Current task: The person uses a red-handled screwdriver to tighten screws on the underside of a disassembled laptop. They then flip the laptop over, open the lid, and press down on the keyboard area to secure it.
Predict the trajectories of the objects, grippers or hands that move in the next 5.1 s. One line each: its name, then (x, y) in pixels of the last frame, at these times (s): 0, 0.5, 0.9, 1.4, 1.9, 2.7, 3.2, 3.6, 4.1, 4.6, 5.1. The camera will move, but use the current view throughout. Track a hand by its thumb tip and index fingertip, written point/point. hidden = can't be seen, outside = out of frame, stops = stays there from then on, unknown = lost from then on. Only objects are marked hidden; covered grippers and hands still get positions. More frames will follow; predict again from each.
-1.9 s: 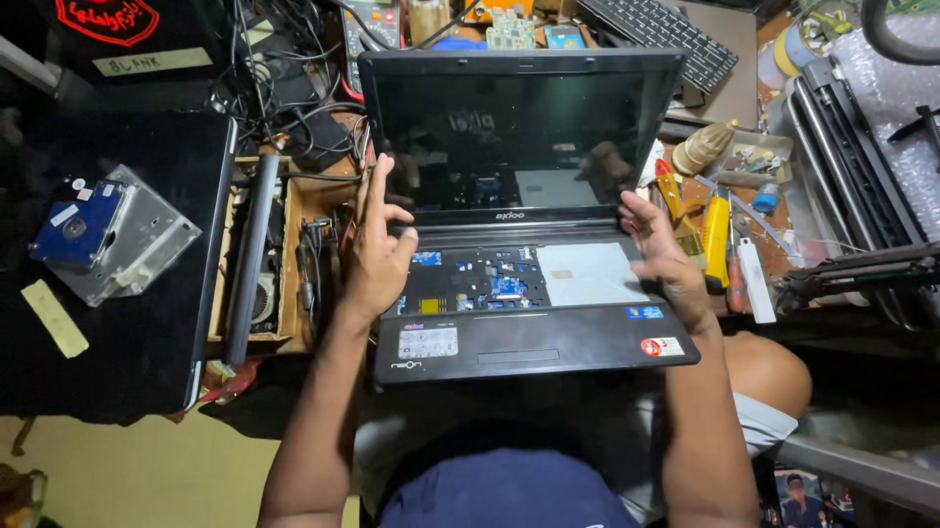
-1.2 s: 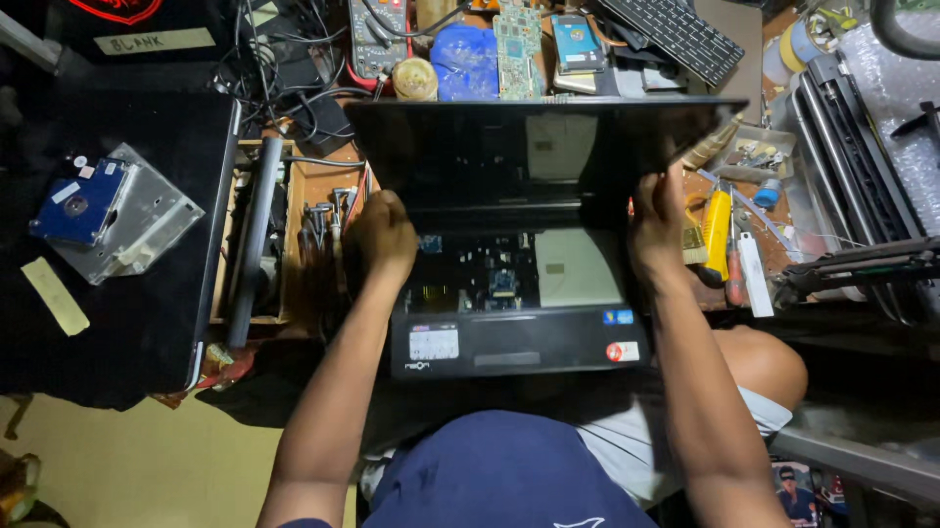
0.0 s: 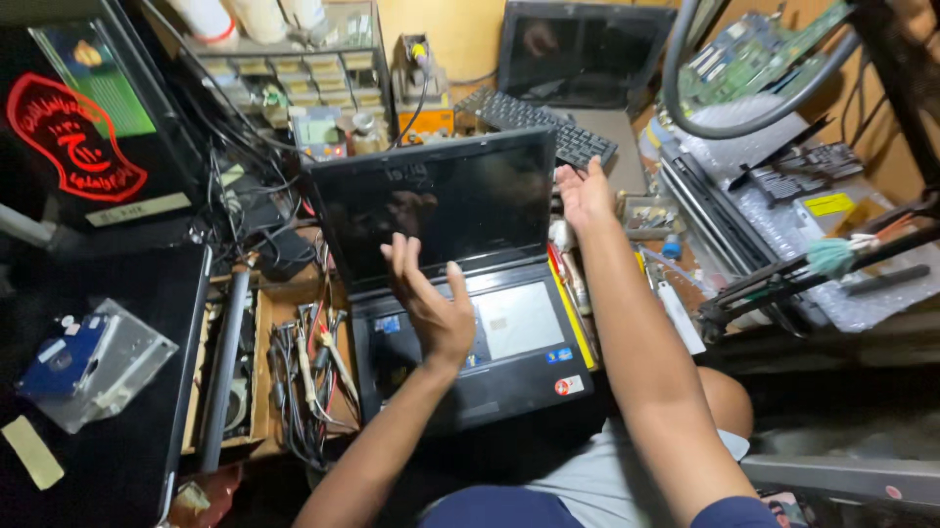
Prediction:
black laptop keyboard: (551, 125) (592, 65) (489, 211) (417, 341) (415, 342) (414, 305) (418, 298) stops
left hand: (449, 268)/(416, 240) (480, 279)/(480, 259) (369, 290)/(418, 276) (390, 368)/(401, 365) (379, 362)/(386, 360) (371, 305)/(386, 317) (371, 349)/(396, 347) (418, 351)/(427, 343) (439, 348)/(439, 344) (449, 352)/(444, 350) (446, 354)/(444, 356)
right hand: (598, 157)/(579, 169) (618, 144)/(610, 147) (612, 270)/(601, 274) (572, 336)/(551, 306) (590, 319)/(600, 347) (465, 345)/(466, 343) (461, 345)/(459, 344) (464, 347)/(461, 342) (464, 347)/(459, 344) (462, 348)/(459, 342) (473, 350)/(475, 338)

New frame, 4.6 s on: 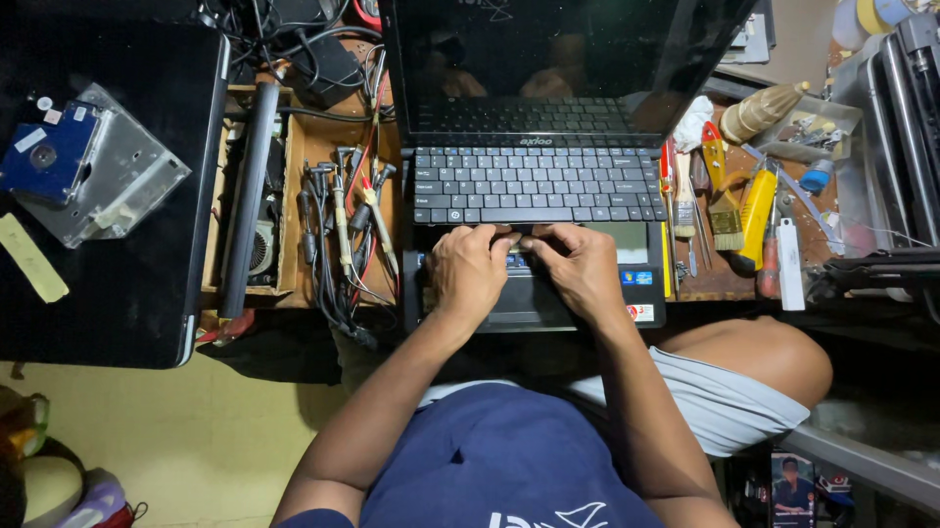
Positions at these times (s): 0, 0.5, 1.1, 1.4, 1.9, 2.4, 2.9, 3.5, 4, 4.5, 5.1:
right hand: (526, 244)/(524, 235) (538, 249)/(544, 235) (535, 249)/(538, 234) (527, 248)/(528, 240) (533, 247)/(541, 253) (528, 247)/(546, 257) (550, 245)/(552, 250) (544, 249)/(540, 246) stops

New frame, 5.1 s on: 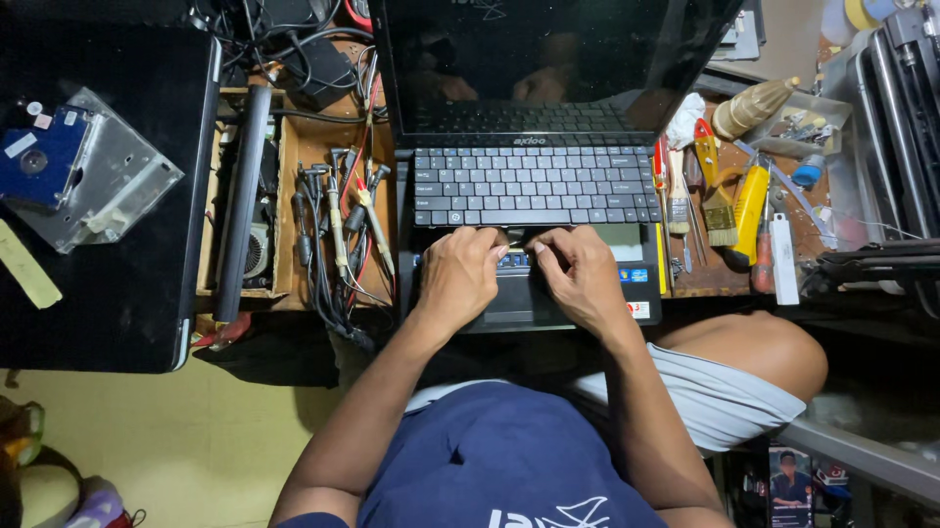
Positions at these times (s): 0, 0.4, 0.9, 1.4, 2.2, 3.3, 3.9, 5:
black laptop keyboard: (533, 185) (525, 198) (523, 228) (529, 243) (529, 226) (536, 224) (535, 221) (527, 224)
left hand: (503, 250)/(501, 249) (478, 257)/(491, 258) (434, 217)/(415, 188) (471, 295)/(449, 202) (470, 224)/(460, 183) (493, 219)/(478, 189) (557, 252)/(518, 197) (493, 225)/(453, 191)
right hand: (536, 248)/(533, 244) (599, 239)/(586, 239) (612, 219)/(637, 197) (613, 238)/(640, 217) (625, 225)/(645, 205) (642, 236)/(642, 216) (582, 229)/(613, 192) (496, 241)/(496, 200)

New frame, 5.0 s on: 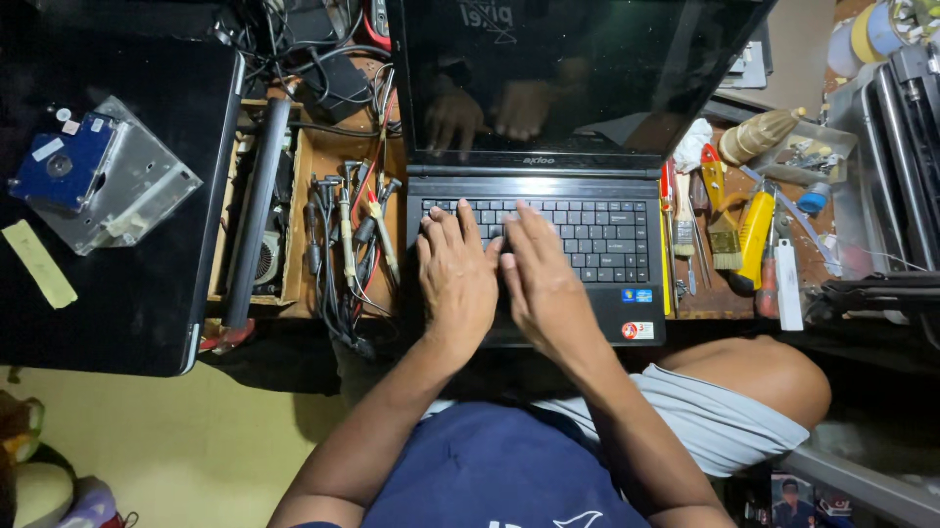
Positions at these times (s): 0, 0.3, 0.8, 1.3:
left hand: (501, 241)/(462, 206) (492, 255)/(467, 212) (547, 274)/(539, 220) (556, 250)/(535, 212)
right hand: (504, 258)/(505, 218) (474, 255)/(488, 216) (549, 241)/(558, 214) (618, 229)/(626, 211)

